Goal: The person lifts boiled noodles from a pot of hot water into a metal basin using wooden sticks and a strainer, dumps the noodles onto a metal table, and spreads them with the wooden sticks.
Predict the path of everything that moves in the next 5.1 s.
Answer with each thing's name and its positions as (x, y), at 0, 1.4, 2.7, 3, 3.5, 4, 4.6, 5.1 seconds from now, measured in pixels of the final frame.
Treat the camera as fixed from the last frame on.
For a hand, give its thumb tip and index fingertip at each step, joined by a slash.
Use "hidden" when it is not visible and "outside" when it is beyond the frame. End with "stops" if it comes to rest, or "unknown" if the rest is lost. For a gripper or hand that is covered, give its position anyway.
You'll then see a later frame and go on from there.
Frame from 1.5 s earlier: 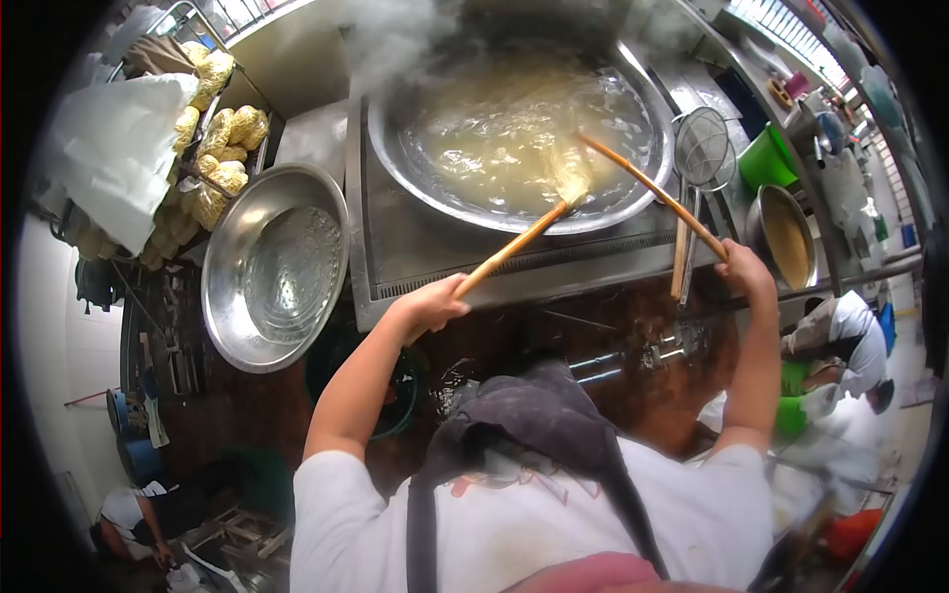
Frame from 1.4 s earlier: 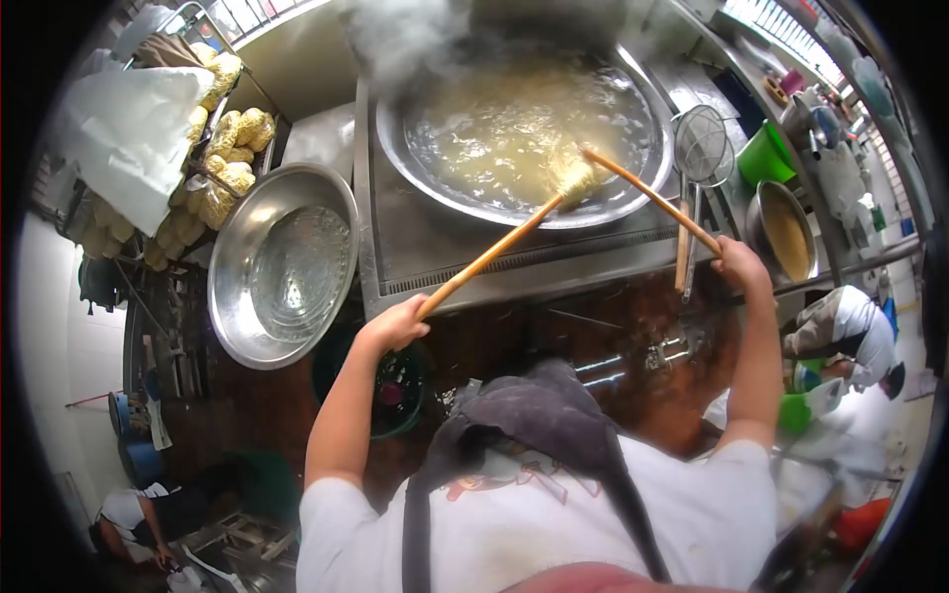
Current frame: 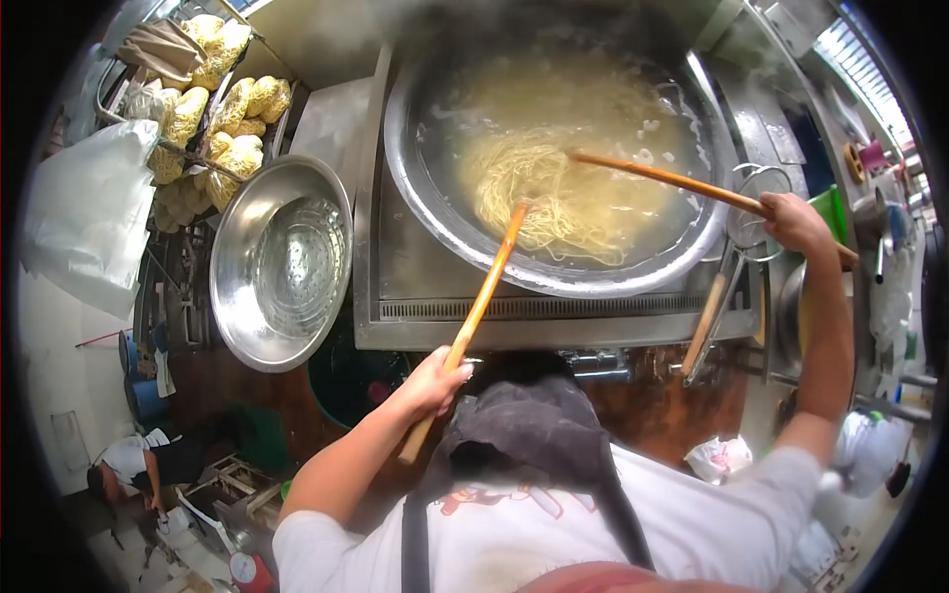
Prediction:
light wooden stick: (473, 322) (446, 264) (327, 296) (236, 351) (284, 372) (382, 325) (416, 244) (245, 361)
darker curved wooden stick: (722, 194) (524, 198) (390, 249) (290, 298) (420, 247) (679, 153) (510, 209) (302, 301)
mass of boiled yellow noodles: (546, 185) (483, 141) (393, 172) (312, 215) (360, 223) (400, 186) (406, 176) (322, 229)
left hand: (473, 367)/(463, 368) (471, 289)/(465, 293) (341, 323)/(342, 317) (248, 369)/(253, 363) (284, 409)/(277, 395) (373, 396)/(374, 389) (432, 262)/(422, 259) (257, 362)/(258, 364)
right hand: (771, 222)/(769, 211) (540, 221)/(552, 217) (389, 279)/(397, 273) (293, 317)/(300, 309) (470, 255)/(469, 249) (719, 178)/(719, 174) (519, 237)/(523, 230) (318, 322)/(323, 313)

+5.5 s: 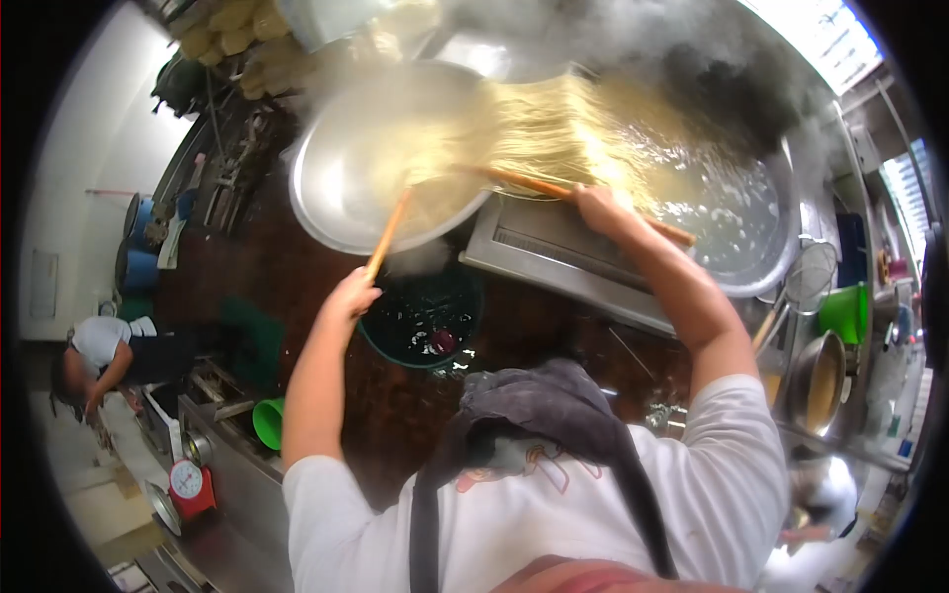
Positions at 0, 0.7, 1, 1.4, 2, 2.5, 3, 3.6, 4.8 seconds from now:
light wooden stick: (380, 255) (621, 239) (621, 225) (499, 174) (308, 307) (631, 258) (590, 189) (388, 268) (588, 180)
darker curved wooden stick: (569, 194) (790, 255) (691, 240) (595, 179) (656, 219) (795, 237) (657, 199) (564, 216) (662, 208)
mass of boiled yellow noodles: (526, 141) (626, 125) (612, 127) (553, 118) (544, 140) (618, 119) (582, 112) (536, 141) (554, 126)
left hand: (371, 293)/(365, 281) (630, 257)/(623, 261) (636, 231)/(626, 233) (517, 186)/(510, 195) (298, 352)/(293, 338) (635, 279)/(627, 288) (604, 209)/(591, 215) (402, 285)/(392, 289) (604, 210)/(591, 210)
right hand: (586, 201)/(585, 200) (797, 268)/(794, 265) (695, 254)/(695, 254) (592, 205)/(597, 199) (699, 249)/(693, 243) (810, 250)/(806, 250) (658, 223)/(662, 220) (563, 224)/(565, 223) (666, 235)/(668, 232)

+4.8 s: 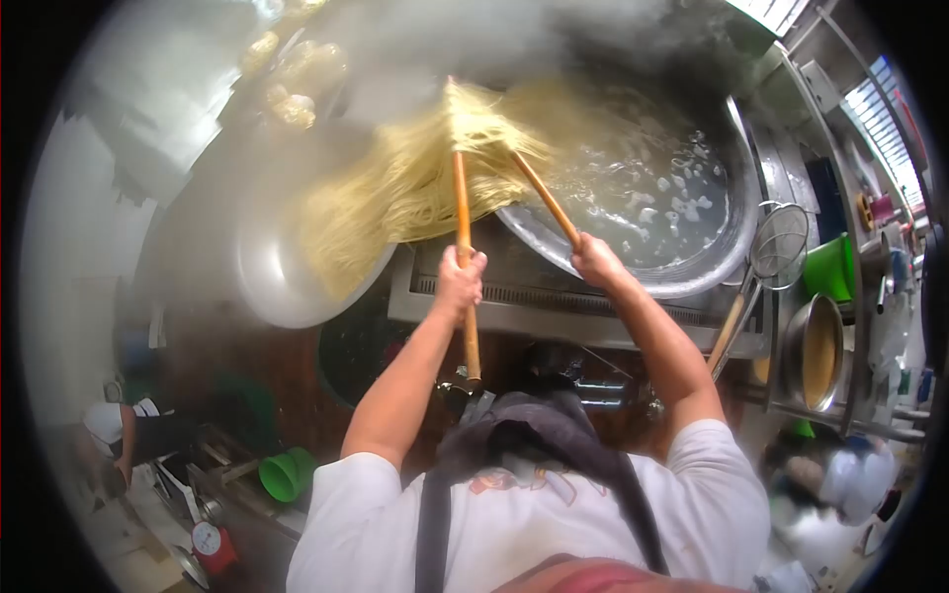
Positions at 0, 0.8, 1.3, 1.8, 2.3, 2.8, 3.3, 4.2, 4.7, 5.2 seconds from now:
light wooden stick: (463, 225) (261, 359) (444, 332) (369, 278) (294, 338) (394, 276) (530, 217) (408, 249) (297, 349) (417, 326)
darker curved wooden stick: (566, 225) (622, 257) (640, 258) (455, 262) (457, 274) (717, 197) (668, 158) (531, 228) (496, 262) (688, 213)
mass of boiled yellow noodles: (423, 175) (404, 187) (415, 179) (365, 197) (364, 207) (415, 176) (415, 176) (394, 176) (385, 188) (418, 169)
left hand: (484, 253)/(473, 255) (251, 441)/(245, 425) (455, 357)/(445, 354) (387, 293)/(382, 292) (307, 361)/(301, 350) (380, 376)/(377, 361) (545, 222)/(541, 226) (424, 276)/(416, 272) (308, 392)/(300, 382) (402, 391)/(398, 382)
right hand: (575, 255)/(579, 250) (685, 286)/(686, 287) (654, 272)/(653, 270) (466, 303)/(479, 289) (484, 293)/(483, 286) (741, 228)/(743, 220) (672, 162)/(669, 160) (554, 265)/(555, 258) (522, 274)/(530, 270) (700, 219)/(697, 221)

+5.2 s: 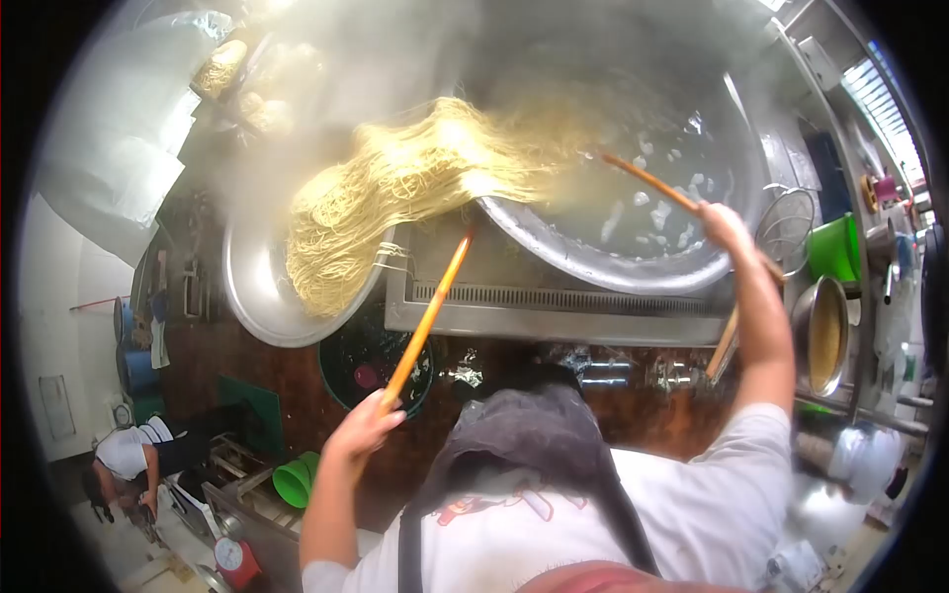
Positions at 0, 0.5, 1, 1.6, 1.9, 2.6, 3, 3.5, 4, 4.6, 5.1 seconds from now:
light wooden stick: (414, 348) (423, 272) (278, 323) (311, 393) (314, 401) (315, 401) (317, 403) (322, 404) (318, 403) stops
darker curved wooden stick: (694, 206) (563, 234) (365, 285) (447, 314) (448, 324) (442, 343) (442, 350) stops
mass of boiled yellow noodles: (400, 181) (377, 194) (333, 225) (335, 243) stops
left hand: (405, 417)/(400, 406) (444, 288)/(432, 286) (300, 330)/(300, 335) (336, 411)/(330, 406) (339, 417)/(332, 412) (344, 422)/(338, 409) (345, 423)/(339, 414) (350, 423)/(342, 413) (347, 422)/(340, 415) (340, 429)/(332, 409) (341, 428)/(335, 413)
right hand: (706, 214)/(703, 214) (581, 277)/(588, 267) (401, 312)/(407, 303) (504, 367)/(514, 353) (509, 380)/(519, 366) (498, 395)/(511, 381) (493, 401)/(505, 385) (491, 403)/(503, 387) (487, 402)/(501, 385) stops

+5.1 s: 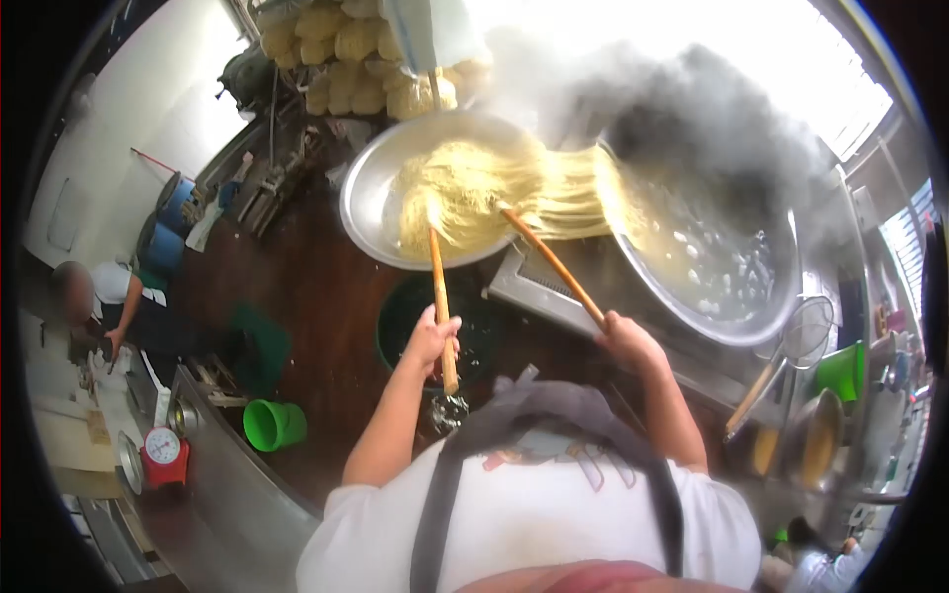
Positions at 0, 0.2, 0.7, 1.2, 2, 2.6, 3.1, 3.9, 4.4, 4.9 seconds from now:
light wooden stick: (440, 292) (442, 291) (433, 295) (432, 296) (434, 298) (436, 298) (433, 298) (426, 297) (424, 310) (423, 316)
darker curved wooden stick: (578, 294) (579, 289) (571, 284) (573, 285) (582, 291) (608, 301) (628, 272) (585, 281) (568, 281) (557, 295)
left hand: (459, 321)/(452, 310) (462, 318)/(454, 308) (454, 334)/(436, 308) (456, 341)/(437, 314) (458, 339)/(434, 310) (458, 334)/(443, 312) (455, 335)/(437, 313) (451, 336)/(430, 313) (449, 344)/(426, 317) (448, 349)/(429, 326)
right hand: (598, 339)/(611, 330) (599, 337)/(611, 324) (599, 340)/(611, 326) (600, 340)/(613, 327) (603, 340)/(617, 327) (618, 336)/(633, 324) (665, 318)/(670, 296) (640, 323)/(644, 303) (626, 326)/(629, 304) (616, 333)/(618, 311)

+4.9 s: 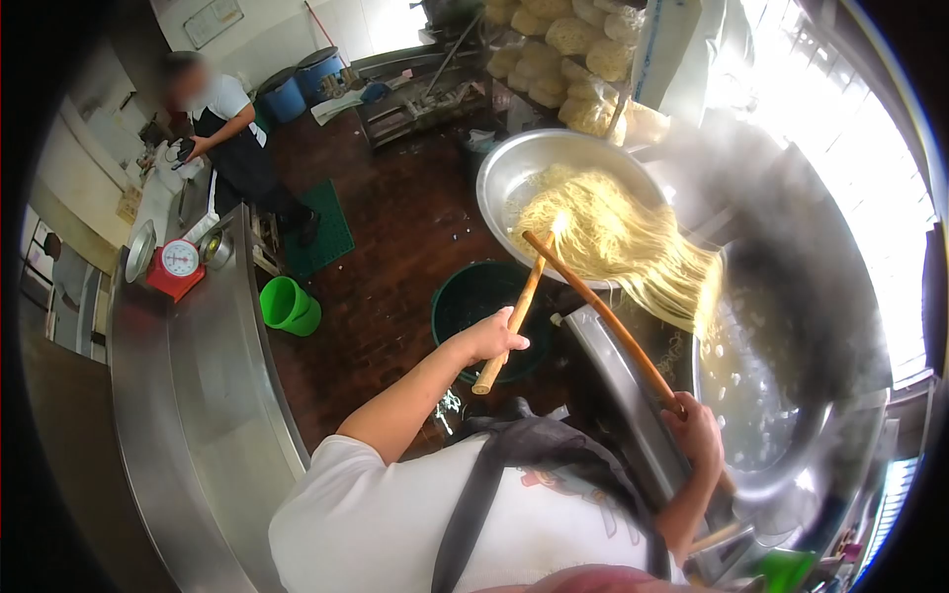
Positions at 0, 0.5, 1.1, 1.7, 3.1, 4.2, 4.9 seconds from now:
light wooden stick: (522, 304) (523, 302) (524, 303) (522, 306) (501, 246) (476, 275) (484, 270)
darker curved wooden stick: (641, 357) (636, 356) (637, 355) (634, 357) (683, 336) (658, 328) (657, 329)
left hand: (528, 345)/(519, 316) (530, 341)/(517, 308) (529, 341)/(518, 310) (529, 342)/(516, 309) (447, 296)/(471, 268) (458, 315)/(475, 292) (467, 311)/(482, 285)
right hand: (667, 416)/(678, 399) (665, 415)/(674, 397) (664, 410)/(673, 391) (660, 409)/(669, 392) (681, 385)/(690, 379) (670, 394)/(681, 388) (671, 391)/(680, 383)

